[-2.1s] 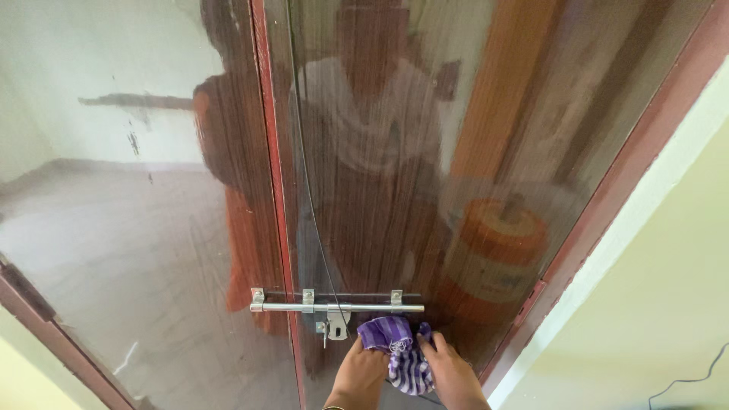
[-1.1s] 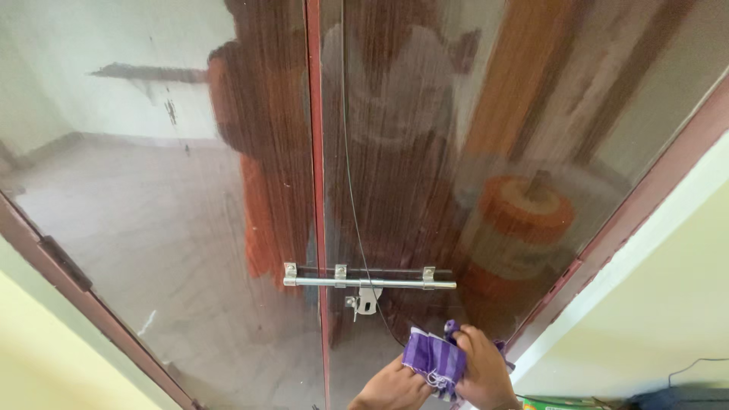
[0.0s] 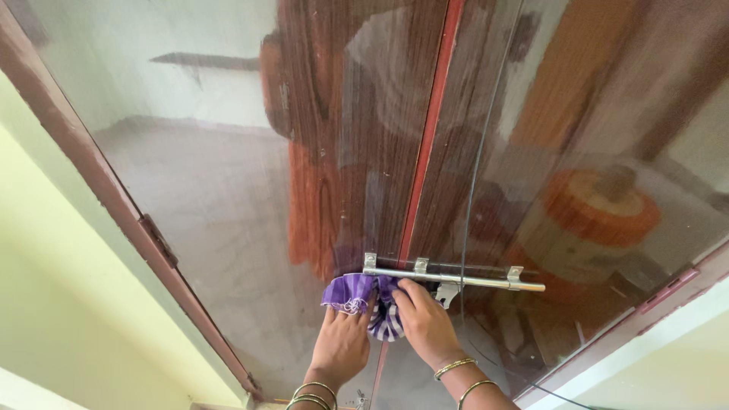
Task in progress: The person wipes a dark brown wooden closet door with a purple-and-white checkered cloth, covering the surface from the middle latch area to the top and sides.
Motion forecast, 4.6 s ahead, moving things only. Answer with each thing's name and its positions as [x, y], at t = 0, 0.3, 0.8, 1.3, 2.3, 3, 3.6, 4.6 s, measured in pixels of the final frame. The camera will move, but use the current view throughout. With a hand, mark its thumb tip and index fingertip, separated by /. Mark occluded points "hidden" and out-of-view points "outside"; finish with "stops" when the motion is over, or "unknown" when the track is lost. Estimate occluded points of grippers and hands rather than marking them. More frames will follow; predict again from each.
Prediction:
purple-and-white checkered cloth: [369, 303] [372, 308] [376, 328] [375, 347] [452, 365] [504, 362] [474, 369] [386, 322]
left hand: [366, 335]/[369, 292] [352, 343]/[362, 306] [349, 362]/[363, 327] [347, 378]/[364, 349] [416, 404]/[428, 375] [480, 400]/[487, 376] [441, 391]/[452, 360] [364, 347]/[371, 305]
right hand: [399, 308]/[396, 290] [409, 331]/[394, 298] [405, 349]/[391, 325] [404, 374]/[394, 346] [492, 389]/[474, 360] [543, 392]/[527, 367] outside/[499, 373] [381, 355]/[402, 316]

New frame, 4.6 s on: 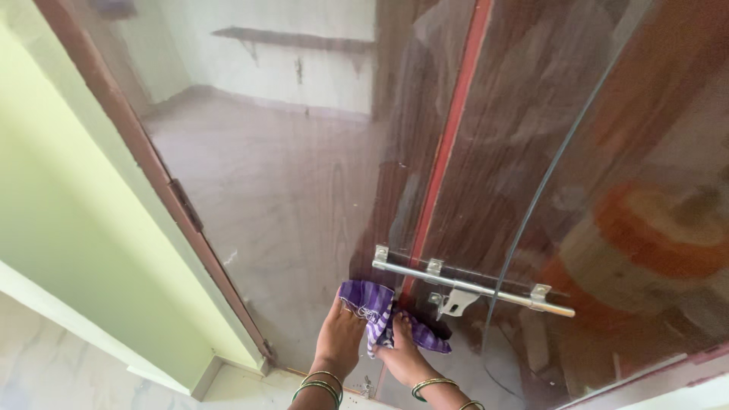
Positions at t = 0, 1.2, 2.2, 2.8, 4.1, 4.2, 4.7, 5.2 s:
purple-and-white checkered cloth: [382, 317] [333, 299] [291, 295] [284, 283] [223, 263] [217, 262] [220, 248] [208, 192]
left hand: [356, 339]/[369, 299] [340, 307]/[335, 284] [288, 316]/[290, 287] [290, 312]/[278, 274] [262, 234]/[233, 204] [260, 234]/[222, 202] [262, 239]/[218, 212] [244, 232]/[202, 194]
right hand: [374, 347]/[400, 312] [359, 326]/[341, 295] [309, 331]/[302, 292] [286, 311]/[293, 282] [248, 240]/[239, 222] [245, 235]/[235, 215] [231, 229]/[225, 212] [201, 208]/[212, 154]

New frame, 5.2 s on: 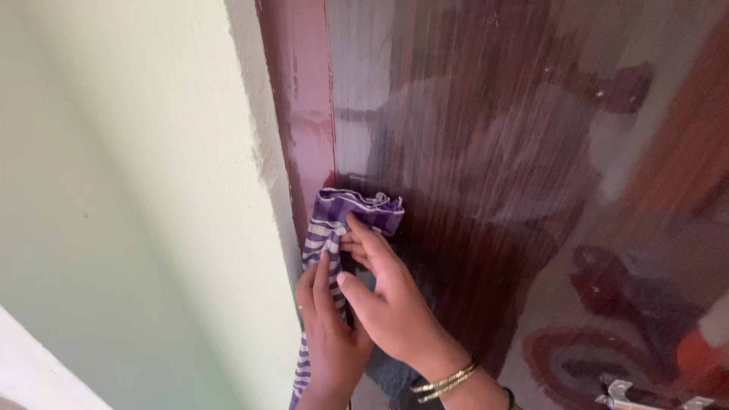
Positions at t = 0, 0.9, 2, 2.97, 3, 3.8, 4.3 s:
purple-and-white checkered cloth: [334, 256] [392, 300] [404, 236] [580, 121] [590, 123] [710, 155] [716, 147]
left hand: [361, 301]/[321, 257] [372, 277]/[384, 257] [416, 273]/[385, 235] [572, 169]/[557, 100] [580, 171]/[567, 99] [706, 194]/outside [707, 164]/outside
right hand: [340, 277]/[347, 214] [400, 304]/[410, 301] [416, 258]/[408, 218] [590, 132]/[622, 57] [600, 131]/[635, 58] outside outside

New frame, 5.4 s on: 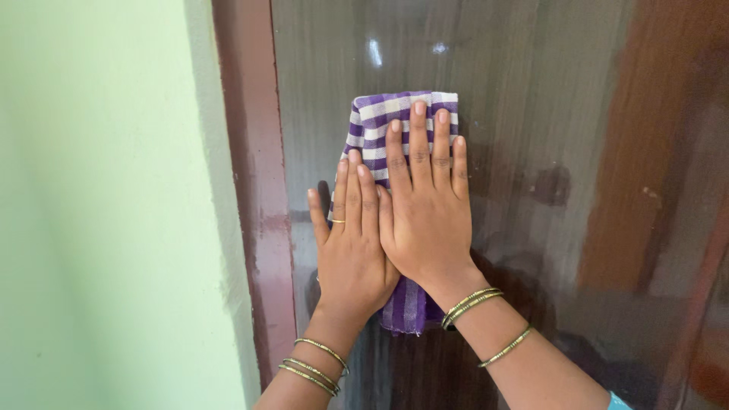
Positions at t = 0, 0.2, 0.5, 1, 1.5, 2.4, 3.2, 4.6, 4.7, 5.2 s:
purple-and-white checkered cloth: [399, 205] [373, 183] [349, 147] [340, 105] [379, 53] [540, 12] [640, 98] [660, 209] [657, 215] [630, 234]
left hand: [389, 219]/[359, 166] [370, 200]/[333, 146] [351, 164]/[309, 116] [336, 116]/[289, 68] [367, 52]/outside [539, 4]/outside [646, 90]/[658, 3] [665, 219]/[673, 151] [659, 223]/[668, 156] [629, 244]/[637, 177]
right hand: [380, 186]/[397, 122] [353, 164]/[346, 104] [320, 129]/[297, 83] [307, 83]/[282, 31] [355, 8]/outside outside [669, 38]/outside [708, 156]/[706, 110] [704, 164]/[702, 119] [670, 185]/[675, 140]

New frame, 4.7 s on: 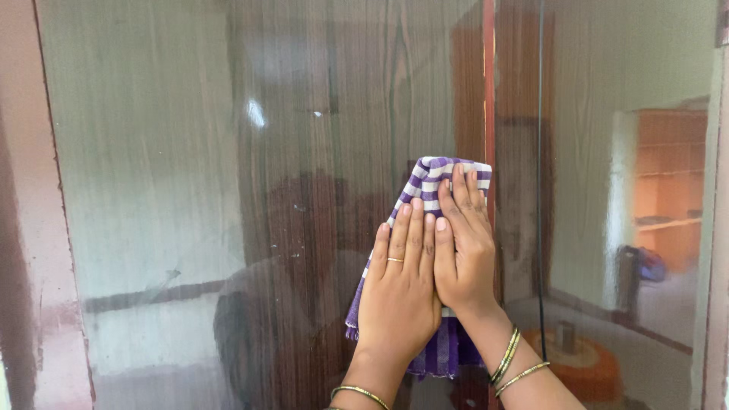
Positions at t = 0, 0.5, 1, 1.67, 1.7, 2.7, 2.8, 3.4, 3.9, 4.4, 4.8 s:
purple-and-white checkered cloth: [428, 264] [414, 283] [356, 251] [220, 188] [218, 183] [144, 197] [140, 204] [148, 171] [225, 101] [313, 110] [365, 119]
left hand: [434, 271]/[427, 214] [417, 292]/[412, 233] [352, 258]/[345, 196] [217, 193]/[183, 129] [214, 189]/[179, 124] [158, 210]/[102, 152] [153, 216]/[97, 159] [163, 179]/[89, 121] [237, 103]/[194, 32] [321, 107]/[301, 40] [374, 115]/[361, 52]
right hand: [446, 220]/[442, 185] [431, 238]/[430, 201] [359, 198]/[364, 160] [191, 129]/[196, 85] [187, 124]/[191, 80] [70, 172]/[69, 105] [65, 181]/[64, 113] [84, 137]/[78, 78] [197, 40]/outside [306, 47]/[309, 4] [367, 64]/[373, 23]

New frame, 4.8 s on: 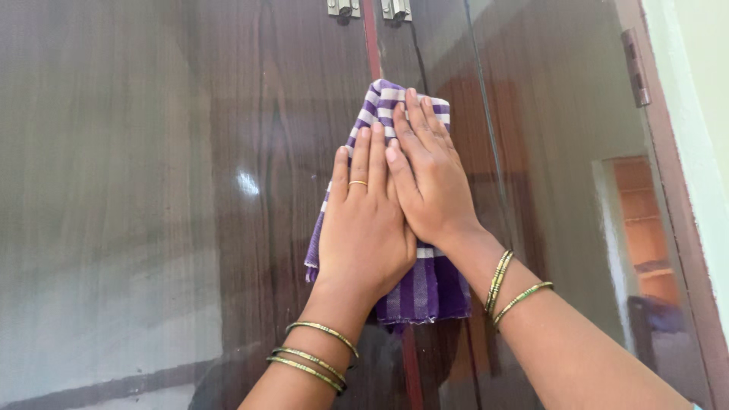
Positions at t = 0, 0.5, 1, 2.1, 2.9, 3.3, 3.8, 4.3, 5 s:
purple-and-white checkered cloth: [396, 207] [456, 243] [451, 292] outside outside outside outside outside outside
left hand: [408, 203]/[388, 139] [473, 243]/[461, 176] [465, 294]/[450, 225] outside/[440, 356] outside outside outside outside outside
right hand: [396, 149]/[399, 107] [467, 189]/[476, 143] [453, 241]/[457, 188] [442, 378]/[451, 312] outside outside outside outside outside

